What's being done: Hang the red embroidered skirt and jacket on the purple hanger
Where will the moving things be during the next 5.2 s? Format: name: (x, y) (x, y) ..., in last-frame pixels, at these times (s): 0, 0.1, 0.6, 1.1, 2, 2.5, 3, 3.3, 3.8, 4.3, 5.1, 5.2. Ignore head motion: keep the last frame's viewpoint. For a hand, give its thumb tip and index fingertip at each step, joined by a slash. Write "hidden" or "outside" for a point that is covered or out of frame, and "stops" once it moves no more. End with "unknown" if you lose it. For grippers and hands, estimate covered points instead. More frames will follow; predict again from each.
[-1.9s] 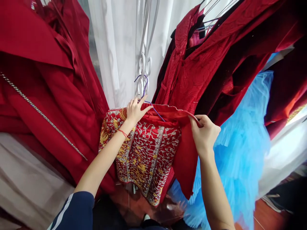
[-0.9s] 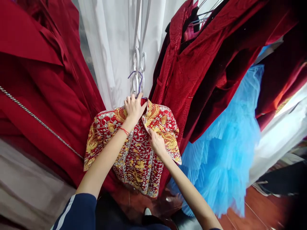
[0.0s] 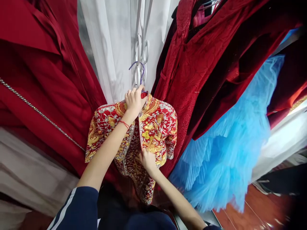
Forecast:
red and gold embroidered jacket: (137, 128) (137, 128) (132, 131) (137, 130) (136, 131) (138, 132) (137, 131) (136, 130) (139, 131) (142, 132) (143, 131) (144, 131)
left hand: (146, 95)/(145, 90) (147, 95)/(145, 90) (146, 95)/(145, 90) (147, 95)/(145, 89) (145, 91)/(144, 90) (145, 91)/(144, 90) (145, 91)/(145, 90) (143, 93)/(145, 89) (173, 111)/(164, 106) (174, 107)/(164, 105) stops
right hand: (142, 156)/(141, 157) (141, 155)/(141, 157) (133, 158)/(133, 159) (144, 149)/(144, 148) (161, 149)/(160, 155) (168, 155)/(166, 158) (162, 157)/(161, 159) (162, 147)/(161, 145) (166, 138)/(165, 137) (169, 140)/(169, 139) (178, 116)/(191, 124) (181, 114)/(193, 123)

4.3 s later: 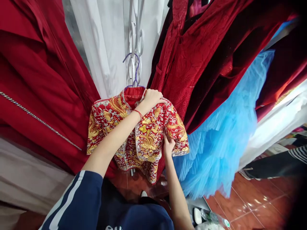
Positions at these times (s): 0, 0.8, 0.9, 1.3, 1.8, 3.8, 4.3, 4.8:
red and gold embroidered jacket: (137, 128) (138, 126) (139, 126) (139, 127) (138, 125) (136, 131) (134, 130) (130, 127)
left hand: (168, 102)/(158, 100) (167, 105)/(158, 99) (168, 104)/(158, 99) (164, 106)/(157, 102) (165, 114)/(166, 102) unknown
right hand: (164, 135)/(164, 134) (173, 111)/(185, 118) (175, 109)/(187, 117) (175, 113)/(180, 120) (187, 131)/(189, 135) (138, 142)/(135, 142) (125, 160)/(126, 155) (114, 178)/(114, 175)

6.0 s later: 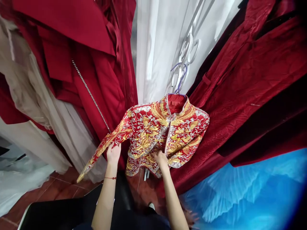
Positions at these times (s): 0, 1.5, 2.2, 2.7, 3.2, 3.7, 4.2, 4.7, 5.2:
red and gold embroidered jacket: (162, 131) (153, 134) (158, 135) (156, 137) (158, 138) (159, 135) (158, 133) stops
left hand: (114, 139)/(113, 136) (131, 155)/(127, 155) unknown
right hand: (154, 150)/(154, 153) (131, 151)/(130, 161) (159, 154)/(160, 152) (155, 162)/(155, 156) (161, 160)/(158, 155) (159, 151)/(159, 153) (155, 156)/(158, 159) (154, 154)/(155, 154) (164, 141)/(164, 144)

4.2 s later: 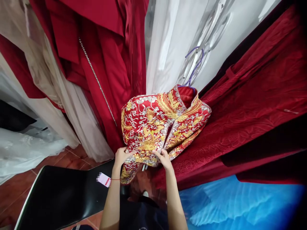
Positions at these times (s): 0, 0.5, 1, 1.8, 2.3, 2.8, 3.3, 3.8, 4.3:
left hand: (136, 152)/(132, 151) (133, 141)/(133, 138) (126, 133)/(125, 131) (91, 137)/(76, 135) (95, 137)/(96, 137) (124, 129)/(113, 115) (138, 112)/(131, 102) (158, 142)/(155, 136) unknown
right hand: (152, 150)/(155, 154) (152, 148)/(153, 149) (163, 136)/(163, 140) (167, 120)/(168, 121) (166, 116)/(167, 118) (163, 124)/(169, 130) (160, 128)/(166, 132) (174, 137)/(172, 139) (157, 155)/(155, 154)

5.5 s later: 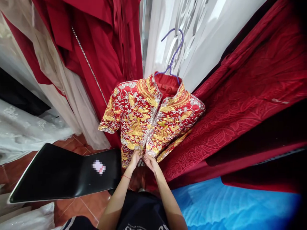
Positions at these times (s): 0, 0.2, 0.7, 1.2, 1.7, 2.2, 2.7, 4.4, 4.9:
left hand: (141, 150)/(140, 151) (143, 150)/(141, 149) (141, 149)/(141, 148) (143, 152)/(143, 151) (144, 152)/(144, 152) (145, 154)/(145, 153) (145, 154)/(144, 151) (139, 155)/(138, 153) (141, 157)/(140, 154)

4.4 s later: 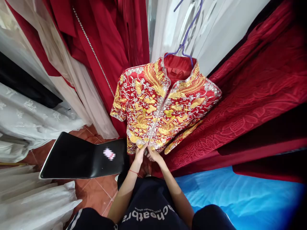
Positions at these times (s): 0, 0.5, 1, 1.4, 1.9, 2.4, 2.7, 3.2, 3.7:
left hand: (147, 144)/(146, 142) (149, 146)/(148, 143) (149, 147)/(147, 144) (149, 146)/(149, 145) (149, 146)/(148, 141) (148, 139)/(145, 141) (135, 87)/(122, 74) (145, 72)/(139, 73) (143, 73)/(138, 74)
right hand: (146, 147)/(149, 152) (149, 145)/(149, 148) (149, 146)/(150, 150) (150, 144)/(150, 148) (168, 101)/(166, 105) (216, 78)/(211, 85) (194, 84)/(202, 83) (198, 82)/(212, 93) (201, 84)/(214, 97)

